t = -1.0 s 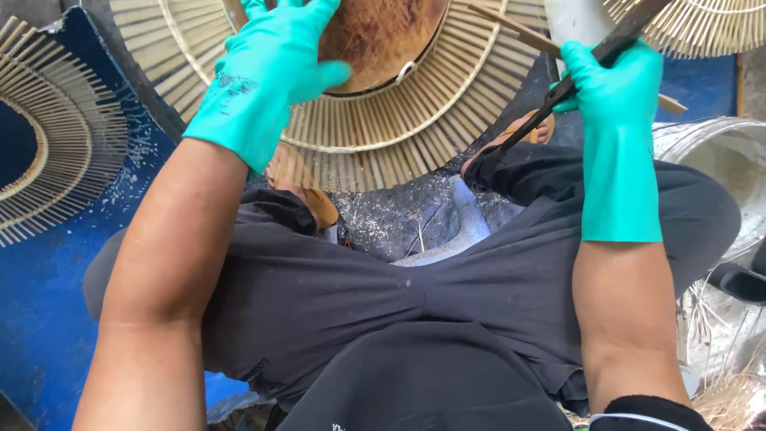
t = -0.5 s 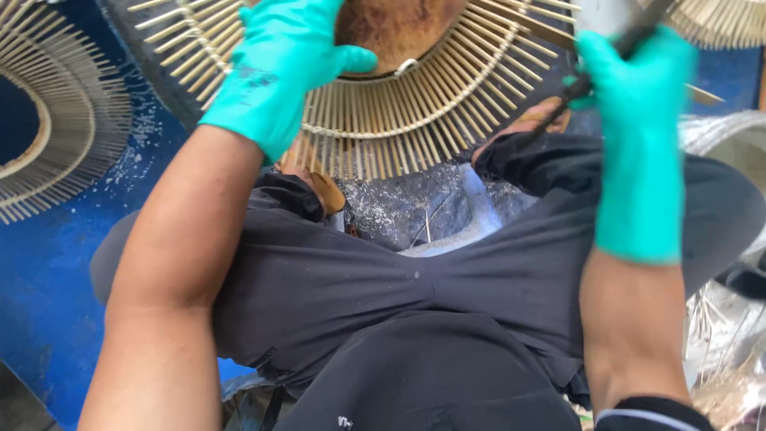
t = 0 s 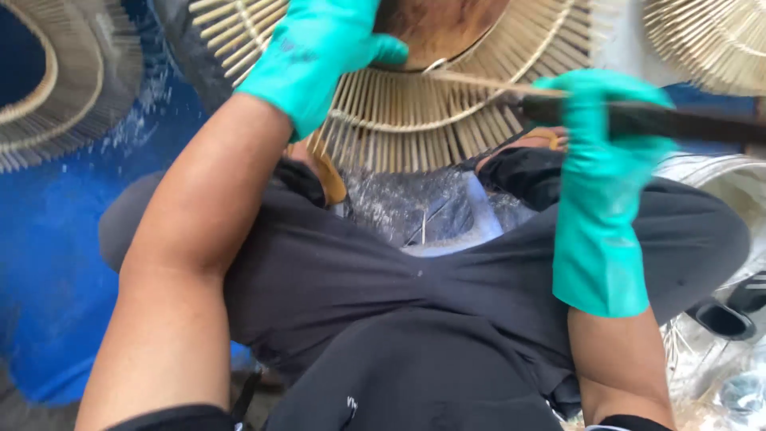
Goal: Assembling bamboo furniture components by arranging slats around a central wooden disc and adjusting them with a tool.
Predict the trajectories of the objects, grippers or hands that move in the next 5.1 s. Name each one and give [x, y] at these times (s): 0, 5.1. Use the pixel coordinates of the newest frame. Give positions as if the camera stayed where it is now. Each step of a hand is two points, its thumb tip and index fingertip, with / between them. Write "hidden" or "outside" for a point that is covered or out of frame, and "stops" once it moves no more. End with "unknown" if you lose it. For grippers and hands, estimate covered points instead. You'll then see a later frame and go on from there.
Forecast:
long dark metal blade tool: [640, 120] [695, 70]
thin flat bamboo stick: [539, 90] [643, 52]
left hand: [394, 60]/outside [409, 53]/outside
right hand: [565, 98]/[574, 95] [659, 50]/[669, 46]

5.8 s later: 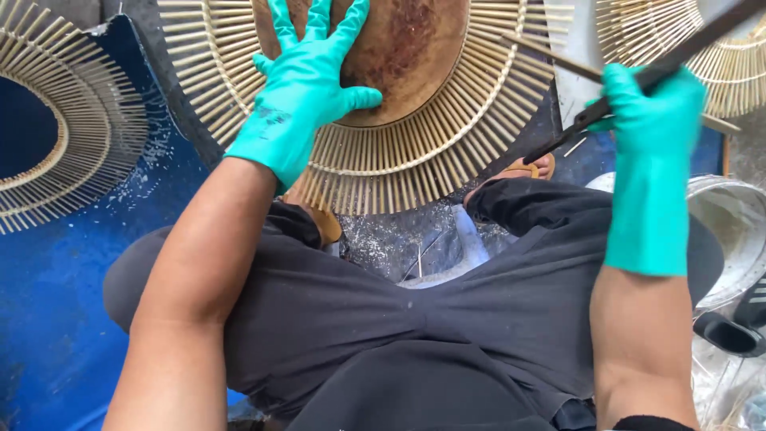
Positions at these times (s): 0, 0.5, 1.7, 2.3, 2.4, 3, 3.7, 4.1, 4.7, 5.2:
long dark metal blade tool: [646, 79] [599, 69] [593, 69] [526, 210] [515, 203] [538, 175] [606, 83] [600, 81] [607, 61] [624, 63]
thin flat bamboo stick: [604, 79] [572, 70] [565, 73] [502, 195] [498, 192] [508, 183] [554, 94] [558, 96] [568, 82] [587, 76]
left hand: [371, 101]/[362, 1] [367, 106]/[360, 1] [359, 118]/[351, 10] [362, 120]/[349, 14] [361, 119]/[348, 14] [353, 127]/[357, 30] [366, 113]/[355, 14] [357, 114]/[354, 17] [372, 110]/[352, 11] [369, 108]/[354, 19]
right hand: [614, 69]/[624, 75] [577, 64]/[587, 66] [565, 65]/[582, 73] [523, 177]/[510, 161] [516, 171]/[503, 158] [533, 151]/[524, 133] [563, 94]/[633, 43] [559, 96]/[626, 39] [566, 79]/[630, 24] [586, 74]/[632, 37]

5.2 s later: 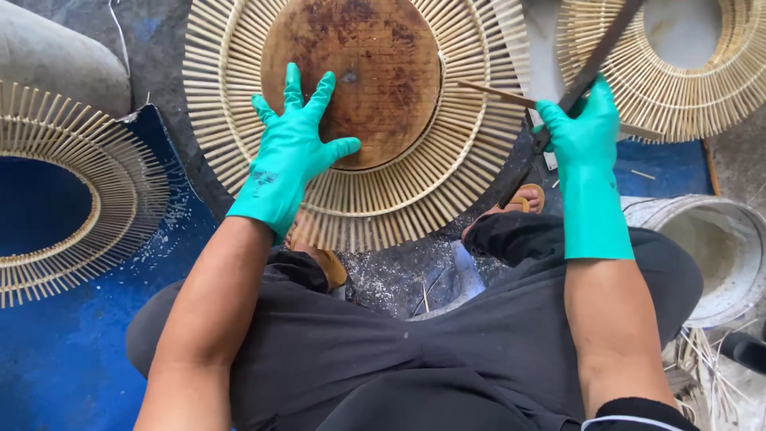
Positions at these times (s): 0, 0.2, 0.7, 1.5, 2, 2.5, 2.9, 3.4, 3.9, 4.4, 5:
round bamboo slat frame with wooden center disc: [349, 78] [352, 78] [356, 82] [349, 84] [350, 88] [345, 94] [349, 102] [345, 111] [342, 92] [333, 97] [340, 95]
long dark metal blade tool: [574, 93] [555, 98] [576, 99] [549, 91] [594, 104] [533, 213] [559, 227] [572, 102] [528, 96] [552, 181] [538, 192]
thin flat bamboo stick: [545, 107] [531, 112] [550, 118] [527, 112] [546, 102] [470, 187] [493, 192] [531, 114] [512, 114] [503, 174] [470, 171]
left hand: [352, 151]/[332, 78] [354, 151]/[332, 74] [335, 150]/[325, 81] [340, 152]/[319, 71] [331, 144]/[310, 76] [350, 150]/[302, 85] [346, 155]/[305, 86] [360, 153]/[308, 90] [345, 144]/[306, 71] [366, 142]/[313, 79] [361, 153]/[327, 81]
right hand: [542, 106]/[578, 71] [526, 110]/[554, 75] [540, 117]/[562, 90] [523, 111]/[545, 82] [561, 105]/[588, 82] [474, 190]/[471, 172] [493, 191]/[488, 172] [540, 118]/[550, 119] [505, 120]/[521, 123] [485, 161]/[488, 145] [477, 180]/[475, 162]

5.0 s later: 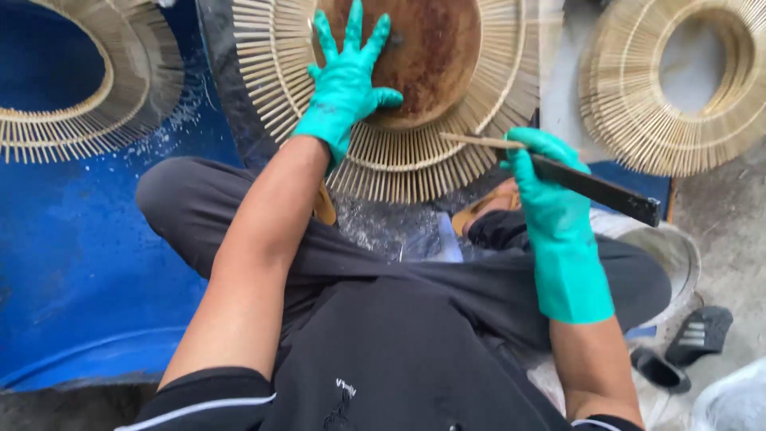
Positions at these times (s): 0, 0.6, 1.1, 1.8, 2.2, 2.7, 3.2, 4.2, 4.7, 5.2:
round bamboo slat frame with wooden center disc: [396, 42] [399, 44] [402, 44] [398, 44] [395, 44] [396, 41] [397, 39] [402, 45] [403, 29] [412, 42]
long dark metal blade tool: [569, 177] [600, 132] [582, 107] [558, 110] [588, 102] [561, 104] [554, 114] [576, 123] [576, 182] [578, 197]
thin flat bamboo stick: [512, 145] [556, 144] [556, 120] [543, 118] [556, 107] [544, 115] [538, 126] [548, 129] [528, 147] [533, 163]
left hand: [397, 107]/[388, 23] [390, 105]/[373, 31] [389, 102]/[376, 21] [381, 99]/[378, 15] [369, 91]/[360, 29] [388, 105]/[361, 20] [375, 100]/[365, 22] [380, 100]/[367, 28] [391, 110]/[367, 36] [380, 107]/[370, 48]
right hand: [517, 154]/[519, 138] [565, 134]/[568, 143] [550, 110]/[564, 120] [531, 111]/[547, 116] [552, 105]/[563, 120] [532, 112]/[542, 120] [528, 117]/[542, 128] [548, 125]/[559, 136] [523, 152]/[527, 138] [523, 168]/[527, 157]

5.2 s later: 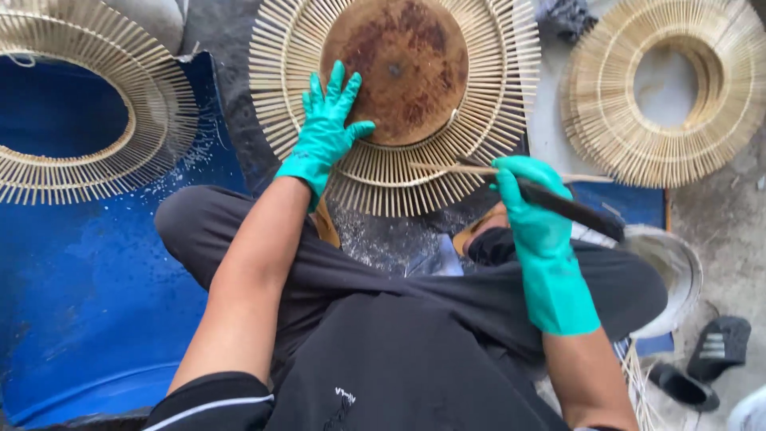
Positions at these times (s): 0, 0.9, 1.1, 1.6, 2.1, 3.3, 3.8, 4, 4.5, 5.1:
round bamboo slat frame with wooden center disc: [395, 71] [396, 72] [398, 70] [394, 72] [399, 71] [404, 83] [406, 84] [405, 86] [393, 80] [399, 92]
long dark metal blade tool: [553, 201] [540, 140] [543, 139] [587, 142] [584, 151] [618, 126] [570, 124] [567, 128] [605, 126] [594, 191]
thin flat bamboo stick: [509, 172] [526, 150] [527, 150] [541, 136] hidden [596, 140] [550, 133] [549, 140] [566, 135] [520, 169]
left hand: [370, 131]/[357, 78] [375, 137]/[355, 72] [373, 136]/[355, 72] [374, 136]/[347, 77] [371, 135]/[349, 78] [384, 132]/[340, 66] [375, 131]/[347, 54] [374, 131]/[348, 52] [386, 120]/[348, 55] [386, 123]/[352, 52]
right hand: [500, 178]/[503, 167] [518, 140]/[523, 146] [520, 143]/[527, 148] [548, 125]/[560, 119] [543, 132]/[548, 129] [588, 126]/[596, 133] [545, 127]/[552, 129] [544, 131]/[553, 134] [557, 137]/[566, 139] [529, 160]/[534, 154]

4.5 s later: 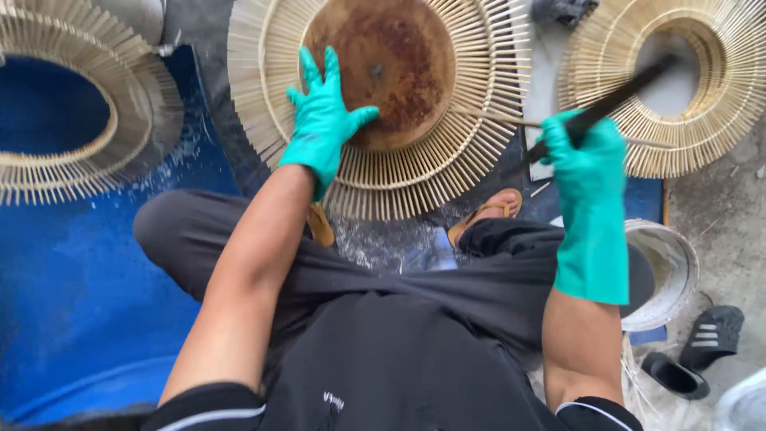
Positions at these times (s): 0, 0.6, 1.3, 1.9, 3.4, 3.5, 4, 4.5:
long dark metal blade tool: [592, 116] [578, 185] [609, 111] [553, 119] [552, 93] [554, 92] [560, 99] [554, 104]
thin flat bamboo stick: [553, 126] [502, 163] [567, 116] [532, 131] [540, 105] [540, 104] [547, 111] [547, 119]
left hand: [371, 113]/[328, 45] [370, 116]/[333, 42] [373, 125]/[328, 57] [367, 128]/[330, 55] [373, 131]/[342, 61] [372, 130]/[342, 60] [377, 126]/[339, 59] [372, 127]/[344, 54]
right hand: [543, 128]/[553, 130] [512, 153]/[517, 147] [565, 116]/[569, 119] [528, 124]/[535, 129] [528, 98]/[539, 102] [529, 99]/[541, 103] [539, 98]/[549, 105] [534, 107]/[546, 113]

